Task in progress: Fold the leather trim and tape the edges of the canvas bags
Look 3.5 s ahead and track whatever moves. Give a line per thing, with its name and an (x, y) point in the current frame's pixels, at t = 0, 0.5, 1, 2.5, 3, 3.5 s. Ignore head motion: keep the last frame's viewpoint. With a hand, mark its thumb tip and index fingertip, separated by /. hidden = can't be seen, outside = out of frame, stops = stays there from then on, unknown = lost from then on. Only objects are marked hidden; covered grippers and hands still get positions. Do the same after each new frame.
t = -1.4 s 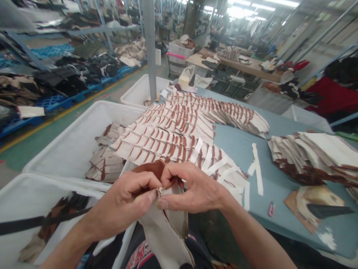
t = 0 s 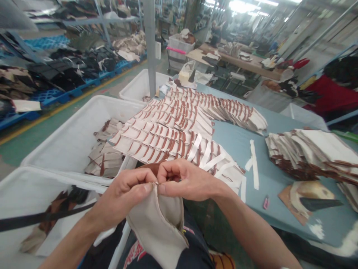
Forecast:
cream canvas bag with brown leather trim: (157, 217) (158, 218) (159, 218) (147, 207) (150, 209) (150, 213)
left hand: (154, 184)/(149, 201) (154, 196)/(147, 205) (158, 195)/(153, 205) (146, 184)/(142, 197) (148, 191)/(142, 201) (153, 193)/(149, 204)
right hand: (156, 197)/(164, 190) (157, 199)/(165, 198) (160, 199)/(166, 196) (152, 185)/(154, 187) (153, 186)/(155, 186) (156, 194)/(159, 194)

